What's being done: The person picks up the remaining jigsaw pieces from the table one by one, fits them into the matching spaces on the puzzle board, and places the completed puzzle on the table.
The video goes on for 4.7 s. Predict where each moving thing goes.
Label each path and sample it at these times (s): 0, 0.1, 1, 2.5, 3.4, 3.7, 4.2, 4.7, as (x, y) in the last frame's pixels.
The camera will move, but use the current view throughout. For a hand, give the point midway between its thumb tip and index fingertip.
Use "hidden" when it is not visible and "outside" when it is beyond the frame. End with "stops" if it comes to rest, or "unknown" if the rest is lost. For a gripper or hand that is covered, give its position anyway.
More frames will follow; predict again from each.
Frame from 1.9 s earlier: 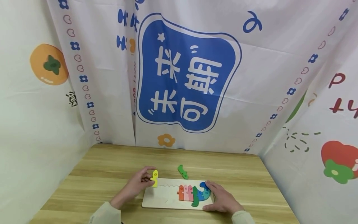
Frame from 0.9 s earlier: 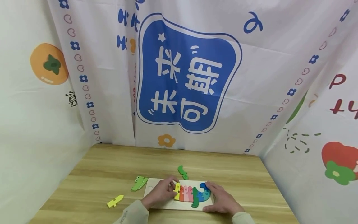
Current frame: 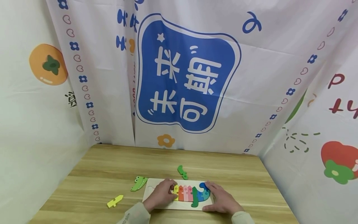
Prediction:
yellow puzzle piece: (115, 201) (115, 201) (115, 201) (130, 184) (134, 184) (125, 186) (124, 190) (124, 191)
left hand: (173, 190) (173, 190) (148, 187) (126, 180) (129, 182) (121, 183) (119, 185) (128, 179)

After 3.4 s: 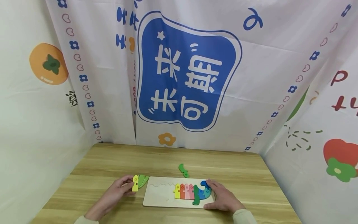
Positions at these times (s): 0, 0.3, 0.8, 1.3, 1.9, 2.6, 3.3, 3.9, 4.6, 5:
yellow puzzle piece: (135, 183) (127, 185) (125, 189) stops
green crocodile leg puzzle piece: (183, 170) (183, 170) (183, 170) (183, 170) (183, 170) (185, 173) (187, 156) (179, 161) (166, 174) (168, 181)
left hand: (131, 180) (123, 181) (121, 184) (130, 177) (181, 167) (179, 173) (182, 157) (176, 160) (164, 167) (164, 172)

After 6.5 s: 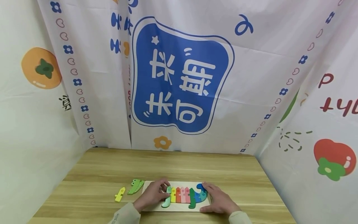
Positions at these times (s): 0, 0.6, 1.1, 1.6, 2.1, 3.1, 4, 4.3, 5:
yellow puzzle piece: (120, 194) (120, 194) (120, 194) (120, 194) (123, 194) (130, 184) (149, 183) (152, 182) (159, 189)
left hand: (166, 191) (166, 194) (149, 191) (119, 192) (119, 195) (129, 186) (148, 184) (151, 182) (157, 189)

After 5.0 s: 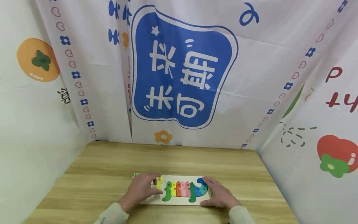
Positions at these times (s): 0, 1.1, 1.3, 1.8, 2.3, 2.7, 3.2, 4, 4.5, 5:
yellow puzzle piece: (159, 184) (163, 187) (163, 187) (163, 187) stops
left hand: (158, 184) (161, 188) (161, 188) (161, 188) (162, 188) (150, 178) (131, 180) (133, 179) (132, 177) (134, 172)

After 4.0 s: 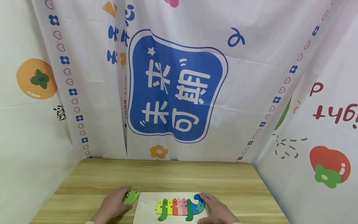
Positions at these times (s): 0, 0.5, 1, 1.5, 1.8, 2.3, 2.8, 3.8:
light green crocodile head puzzle piece: (131, 197) (131, 196) (134, 189) (138, 188) (140, 190) (143, 192) (147, 200) (150, 205)
left hand: (128, 196) (126, 194) (129, 188) (132, 188) (135, 188) (139, 192) (143, 195) (146, 199)

